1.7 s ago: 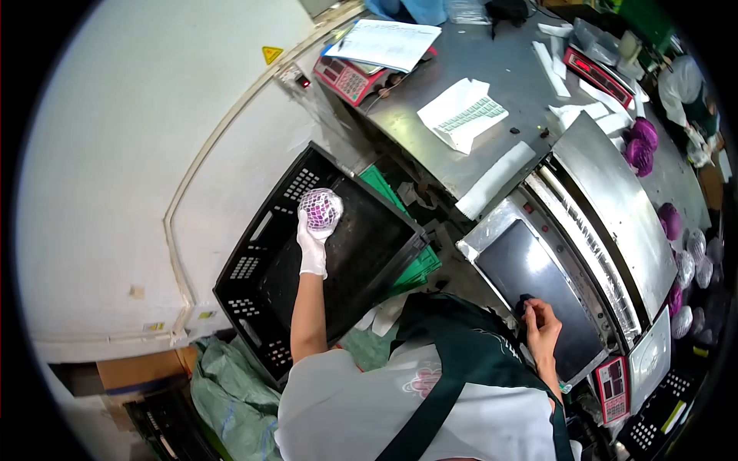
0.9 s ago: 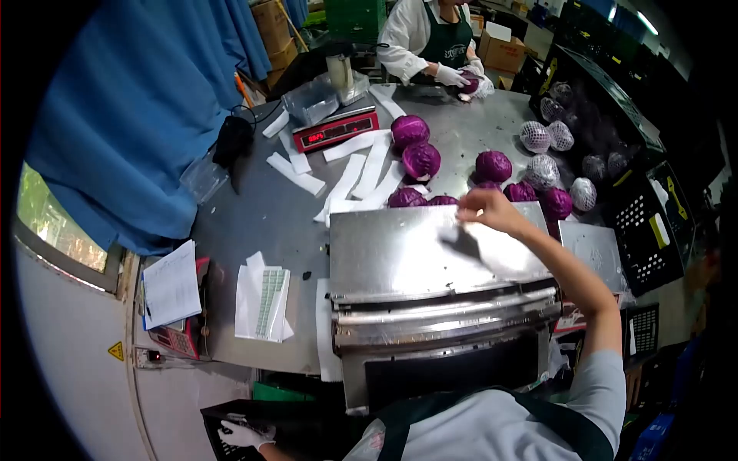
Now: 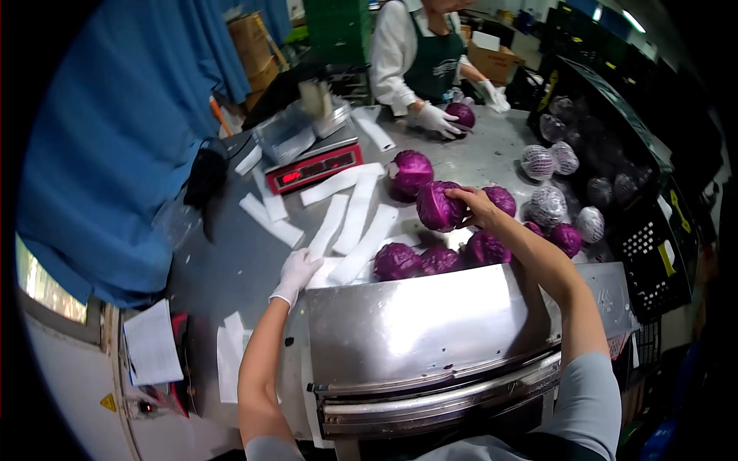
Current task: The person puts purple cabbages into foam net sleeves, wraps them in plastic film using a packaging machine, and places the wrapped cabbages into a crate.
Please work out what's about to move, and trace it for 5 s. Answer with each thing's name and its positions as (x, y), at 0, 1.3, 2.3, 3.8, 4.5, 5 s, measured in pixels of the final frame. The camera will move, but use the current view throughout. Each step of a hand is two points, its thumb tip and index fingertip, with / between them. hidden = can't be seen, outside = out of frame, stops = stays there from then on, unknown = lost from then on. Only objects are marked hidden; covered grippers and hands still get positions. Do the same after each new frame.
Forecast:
purple cabbage: (441, 205) (649, 338) (652, 341) (634, 398) outside (487, 362)
white foam net sleeve: (327, 226) (624, 433) outside (612, 411) outside (481, 370)
left hand: (319, 259)/(310, 252) (513, 459)/(517, 445) (590, 422)/(587, 394) (614, 380)/(612, 355) outside/(409, 451) (441, 354)/(441, 338)
right hand: (447, 192)/(454, 192) (633, 349)/(645, 321) (596, 412)/(599, 407) (651, 404)/(637, 365) (503, 444)/(499, 399) (508, 329)/(492, 343)

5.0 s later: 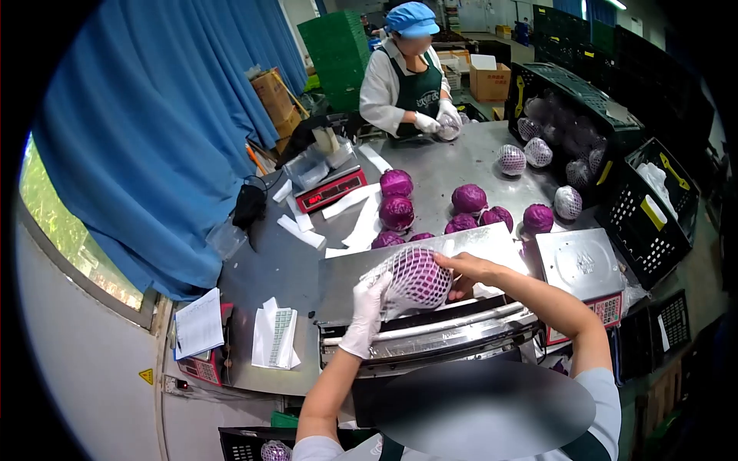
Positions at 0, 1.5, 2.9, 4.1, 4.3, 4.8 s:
purple cabbage: (420, 278) (423, 276) (451, 405) (423, 426) outside outside
white foam net sleeve: (413, 280) (421, 277) (452, 406) (424, 426) outside outside
left hand: (388, 274)/(392, 267) (410, 304)/(402, 270) (422, 381)/(414, 386) (390, 423)/(412, 408) outside/(314, 445) outside
right hand: (436, 257)/(445, 284) (433, 289)/(418, 246) (474, 381)/(479, 382) (440, 377)/(420, 391) (381, 406)/(373, 400) (396, 418)/(397, 418)

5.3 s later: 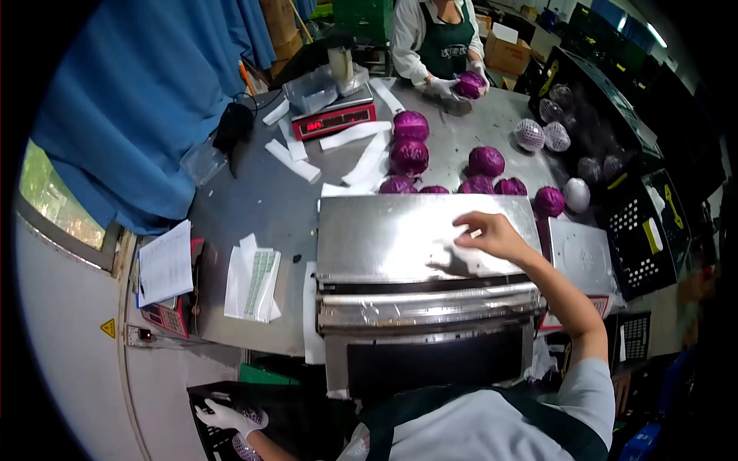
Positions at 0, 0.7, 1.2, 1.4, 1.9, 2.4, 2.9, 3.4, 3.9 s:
purple cabbage: (409, 157) (408, 157) (477, 144) (555, 183) (585, 259) (611, 270) (611, 270) (611, 270) (583, 269)
white foam net sleeve: (371, 179) (371, 179) (375, 170) (359, 134) (496, 273) (573, 346) (567, 367) (599, 293) (581, 263)
left hand: (204, 399)/(196, 405) (335, 177)/(331, 176) (345, 173)/(353, 171) (329, 158)/(333, 153) (445, 312)/(436, 299) (532, 369)/(526, 348) (573, 326)/(569, 319) (606, 287)/(600, 282) (581, 242)/(572, 239)
right hand: (456, 243)/(455, 223) (401, 163)/(405, 136) (488, 130)/(482, 130) (572, 174)/(562, 168) (595, 252)/(597, 251) (590, 329)/(590, 315) (597, 312)/(592, 307) (597, 288)/(600, 292) (592, 276)/(584, 265)

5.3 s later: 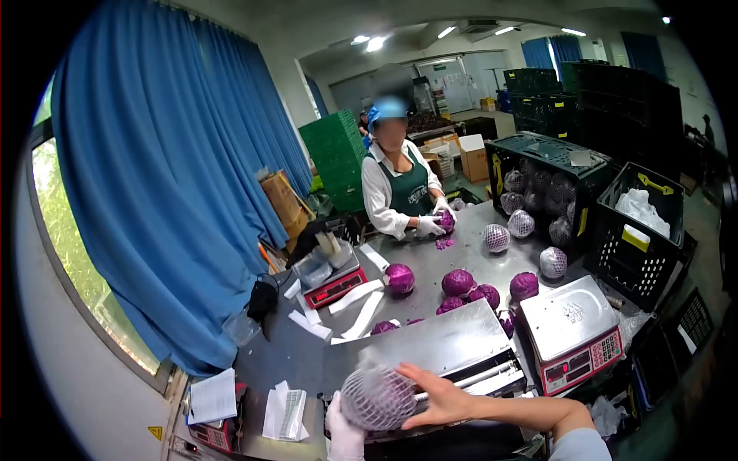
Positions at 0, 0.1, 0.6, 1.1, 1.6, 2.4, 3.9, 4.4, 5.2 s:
purple cabbage: (378, 398) (386, 372) (406, 345) (412, 354) (412, 354) (424, 396) outside outside outside
white foam net sleeve: (376, 393) (384, 369) (399, 350) (409, 356) (409, 356) (421, 397) outside outside outside
left hand: (336, 388)/(356, 377) (343, 371)/(362, 365) (367, 351)/(374, 354) (378, 413)/(382, 408) (334, 365)/(338, 358) (399, 413)/(403, 409) (443, 451)/(466, 444) outside outside
right hand: (407, 419)/(404, 365) (398, 390)/(404, 347) (420, 338)/(430, 342) (467, 395)/(457, 391) (449, 329)/(438, 319) (447, 394)/(443, 380) (471, 434)/(488, 443) outside outside

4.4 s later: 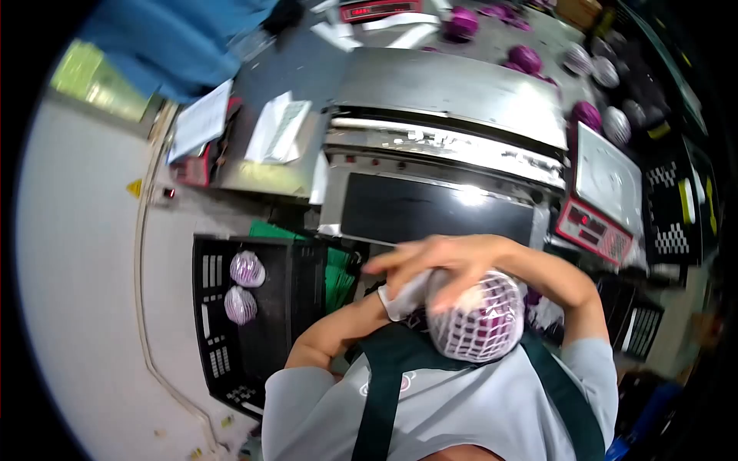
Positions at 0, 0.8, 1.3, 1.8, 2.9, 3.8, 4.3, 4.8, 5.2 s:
purple cabbage: (475, 315) (217, 318) (229, 331) hidden hidden (217, 275) hidden hidden hidden
purple cabbage: (524, 59) (524, 59) (524, 59) (524, 59) (538, 65) (623, 185) (623, 197) (630, 167) (628, 172)
white foam net sleeve: (475, 315) (218, 318) (229, 331) hidden hidden (217, 275) hidden hidden hidden
white foam net sleeve: hidden hidden hidden hidden (381, 60) (381, 60) (385, 49) outside (467, 227)
left hand: (460, 247)/(478, 255) (214, 325)/(219, 303) (221, 331)/(225, 322) (298, 195)/(277, 182) (394, 195)/(385, 172) (348, 38)/(345, 37) (371, 41)/(372, 40) outside (520, 128)/(518, 102)
right hand: (442, 311)/(413, 298) (340, 229)/(338, 228) (392, 235)/(392, 232) (535, 142)/(533, 139) (553, 51)/(537, 54) (645, 166)/(627, 167) (646, 186)/(636, 191) (626, 145)/(628, 138) (520, 151)/(523, 129)

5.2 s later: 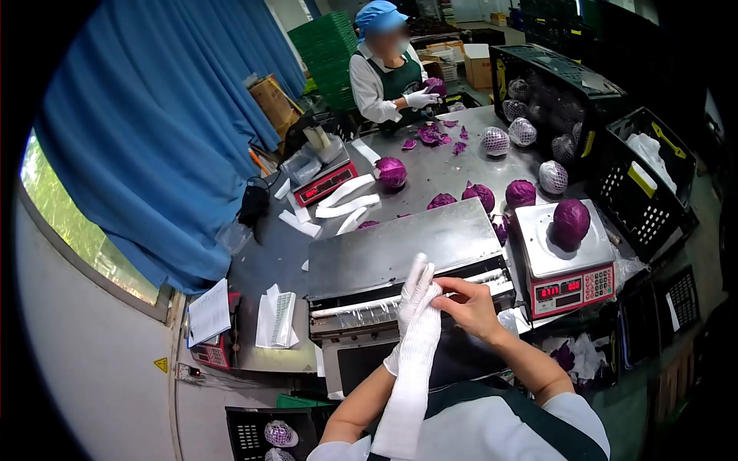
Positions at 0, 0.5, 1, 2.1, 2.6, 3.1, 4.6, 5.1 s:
purple cabbage: (570, 221) (570, 221) (570, 221) (425, 321) (344, 259) (388, 251) (405, 305) (413, 370)
white foam net sleeve: (413, 375) (503, 330) (563, 237) (420, 321) (335, 258) (381, 255) (400, 306) (413, 370)
left hand: (429, 284)/(423, 261) (473, 298)/(471, 289) (543, 224)/(541, 210) (384, 299)/(418, 292) (305, 263)/(315, 251) (344, 286)/(343, 273) (379, 325)/(383, 321) (377, 372)/(393, 384)
right hand: (436, 302)/(434, 281) (504, 284)/(504, 286) (567, 248)/(570, 244) (453, 272)/(435, 276) (359, 223)/(361, 236) (414, 259)/(407, 232) (408, 298)/(411, 279) (461, 354)/(465, 373)

